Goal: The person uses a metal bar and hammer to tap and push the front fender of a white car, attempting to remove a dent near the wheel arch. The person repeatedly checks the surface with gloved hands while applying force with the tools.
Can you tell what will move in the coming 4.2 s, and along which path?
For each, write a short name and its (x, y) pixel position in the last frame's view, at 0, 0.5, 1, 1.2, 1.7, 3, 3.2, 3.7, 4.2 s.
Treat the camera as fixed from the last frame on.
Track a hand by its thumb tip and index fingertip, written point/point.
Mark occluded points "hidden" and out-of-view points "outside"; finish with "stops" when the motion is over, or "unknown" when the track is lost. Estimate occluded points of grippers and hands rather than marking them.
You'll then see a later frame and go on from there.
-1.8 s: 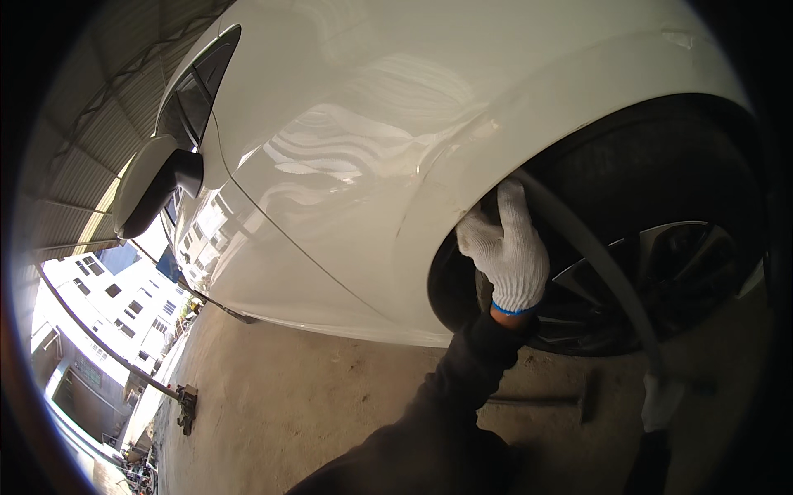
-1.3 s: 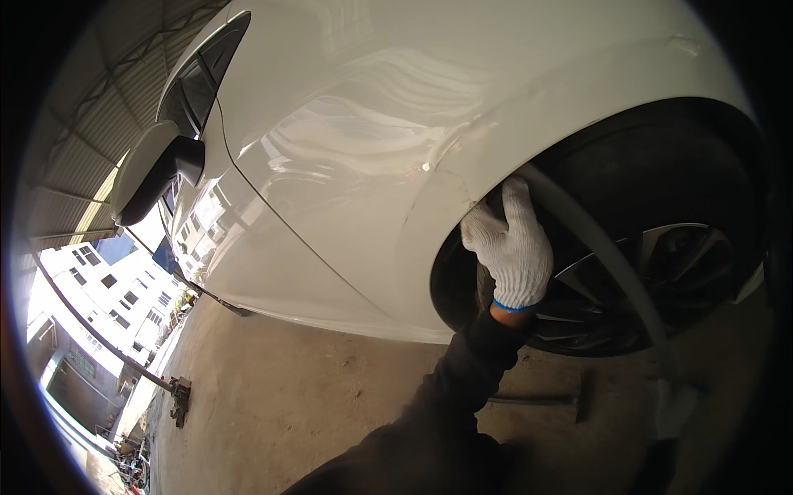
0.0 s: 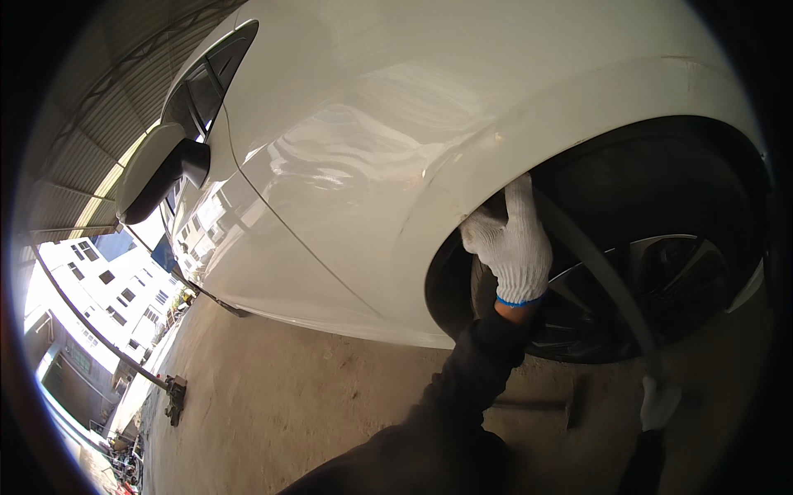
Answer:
long curved gray metal bar: (603, 275) (608, 273) (618, 285) (630, 266) (598, 284) (607, 280) (591, 276) (625, 275) (609, 279)
left hand: (513, 167)/(501, 167) (501, 170)/(493, 170) (501, 166)/(483, 171) (504, 159)/(490, 166) (489, 169)/(476, 168) (496, 165)/(494, 184) (485, 165)/(475, 173) (509, 158)/(494, 170) (494, 165)/(484, 177)
right hand: (648, 380)/(655, 390) (660, 380)/(668, 388) (663, 384)/(669, 400) (681, 380)/(688, 400) (651, 390)/(658, 398) (653, 377)/(655, 391) (648, 366)/(649, 378) (666, 384)/(675, 403) (654, 380)/(662, 400)

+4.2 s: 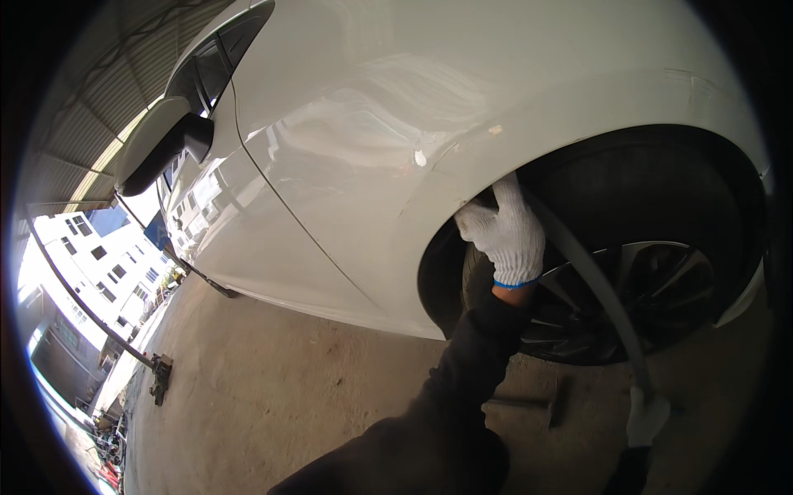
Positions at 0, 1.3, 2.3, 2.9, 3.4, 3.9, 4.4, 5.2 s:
long curved gray metal bar: (597, 283) (584, 273) (593, 282) (593, 279) (585, 278) (561, 275) (575, 280) (528, 283)
left hand: (491, 162)/(481, 173) (478, 225)/(469, 116) (467, 236)/(425, 128) (469, 242)/(429, 149) (456, 248)/(451, 198) (444, 230)/(420, 168) (442, 224)/(423, 170) (430, 234)/(402, 175)
right hand: (635, 386)/(642, 407) (633, 399)/(645, 399) (628, 390)/(627, 409) (630, 402)/(630, 415) (629, 395)/(627, 410) (625, 398)/(629, 407) (633, 403)/(635, 411) (604, 395)/(603, 404)

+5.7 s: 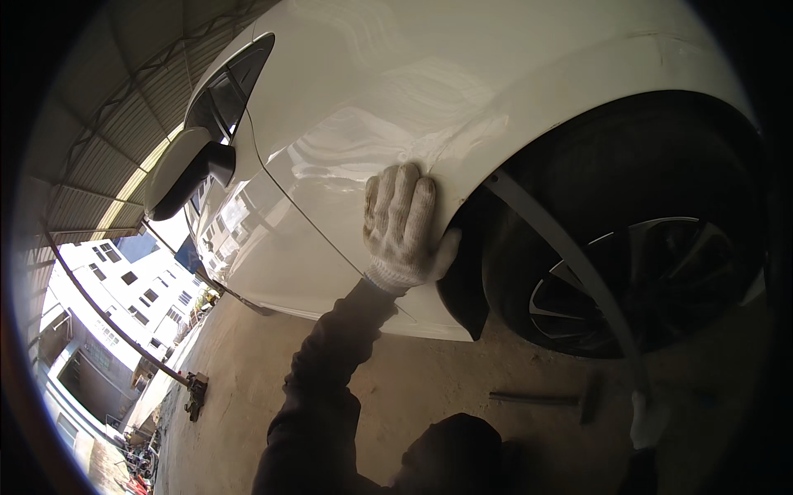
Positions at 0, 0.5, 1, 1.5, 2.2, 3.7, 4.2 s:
long curved gray metal bar: (584, 269) (594, 269) (580, 269) (592, 267) (603, 269) (584, 267) (599, 260)
left hand: (451, 230)/(430, 180) (456, 231)/(437, 178) (448, 232)/(427, 185) (456, 223)/(430, 159) (513, 196)/(520, 101) (462, 237)/(426, 130) (474, 218)/(418, 128)

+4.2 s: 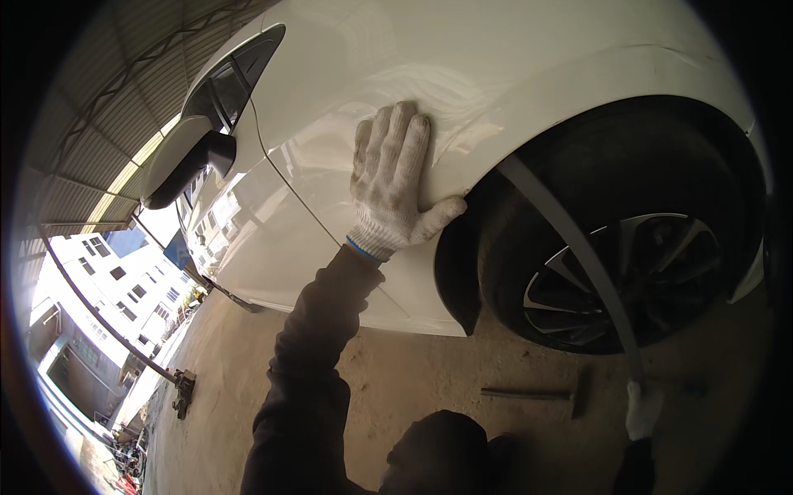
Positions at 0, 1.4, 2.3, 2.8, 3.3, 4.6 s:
long curved gray metal bar: (587, 255) (581, 258) (565, 264) (588, 268) (599, 282) (609, 276)
left hand: (473, 204)/(422, 118) (467, 199)/(422, 119) (460, 205)/(415, 122) (521, 197)/(518, 103) (537, 174)/(576, 95) (524, 147)/(544, 64)
right hand: (632, 386)/(632, 394) (631, 384)/(630, 396) (633, 373)/(633, 380) (639, 391)/(635, 406) (643, 398)/(644, 419) (632, 423)/(627, 449)

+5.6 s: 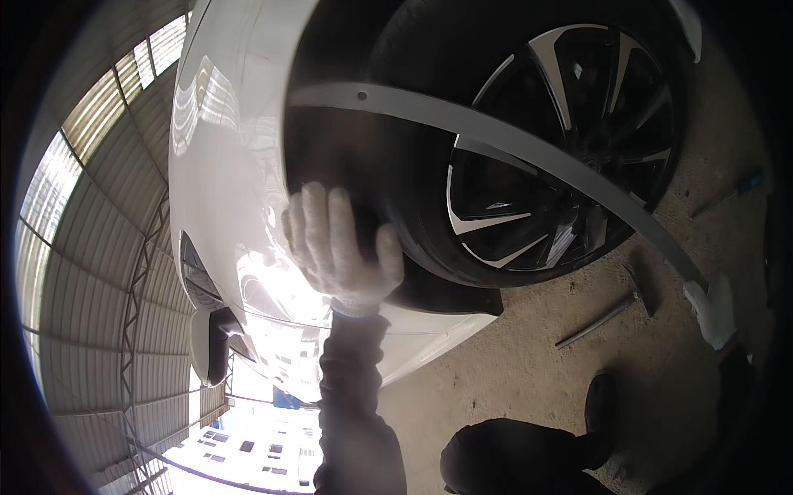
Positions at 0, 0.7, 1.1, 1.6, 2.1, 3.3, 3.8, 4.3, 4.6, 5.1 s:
long curved gray metal bar: (545, 157) (551, 157) (535, 141) (569, 150) (538, 162) (557, 142) (539, 131) (550, 140) (530, 134) (531, 133)
left hand: (381, 218)/(330, 181) (402, 153)/(300, 143) (352, 100)/(296, 99) (341, 80)/(339, 92) (331, 94)/(345, 80) (358, 49)/(356, 50) (377, 76)/(361, 68) (371, 67)/(366, 59) (377, 77)/(358, 60) (386, 85)/(350, 58)
right hand: (689, 287)/(700, 297) (690, 296)/(698, 304) (692, 290)/(696, 296) (666, 268)/(676, 290) (648, 273)/(658, 299) (663, 279)/(669, 307) (651, 254)/(656, 272) (660, 287)/(666, 313) (643, 276)/(648, 300) (646, 275)/(648, 295)

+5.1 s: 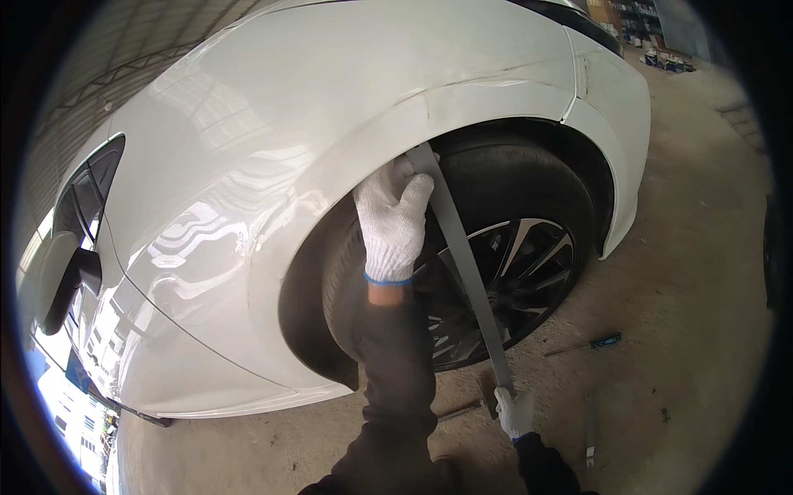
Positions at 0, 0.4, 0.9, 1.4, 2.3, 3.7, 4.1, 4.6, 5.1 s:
long curved gray metal bar: (466, 264) (454, 264) (434, 263) (456, 266) (480, 269) (455, 265) (448, 267) (460, 265) (467, 264)
left hand: (428, 184)/(411, 139) (428, 187)/(408, 130) (418, 191)/(391, 139) (418, 179)/(394, 129) (410, 158)/(406, 141) (421, 183)/(398, 136) (411, 184)/(390, 136) (434, 178)/(410, 129) (450, 153)/(433, 107)
right hand: (496, 387)/(494, 402) (482, 393)/(477, 402) (472, 385)/(476, 397) (489, 389)/(492, 408) (523, 384)/(529, 405) (483, 390)/(483, 408) (475, 389)/(473, 396) (480, 395)/(479, 409) (473, 408)/(474, 431)

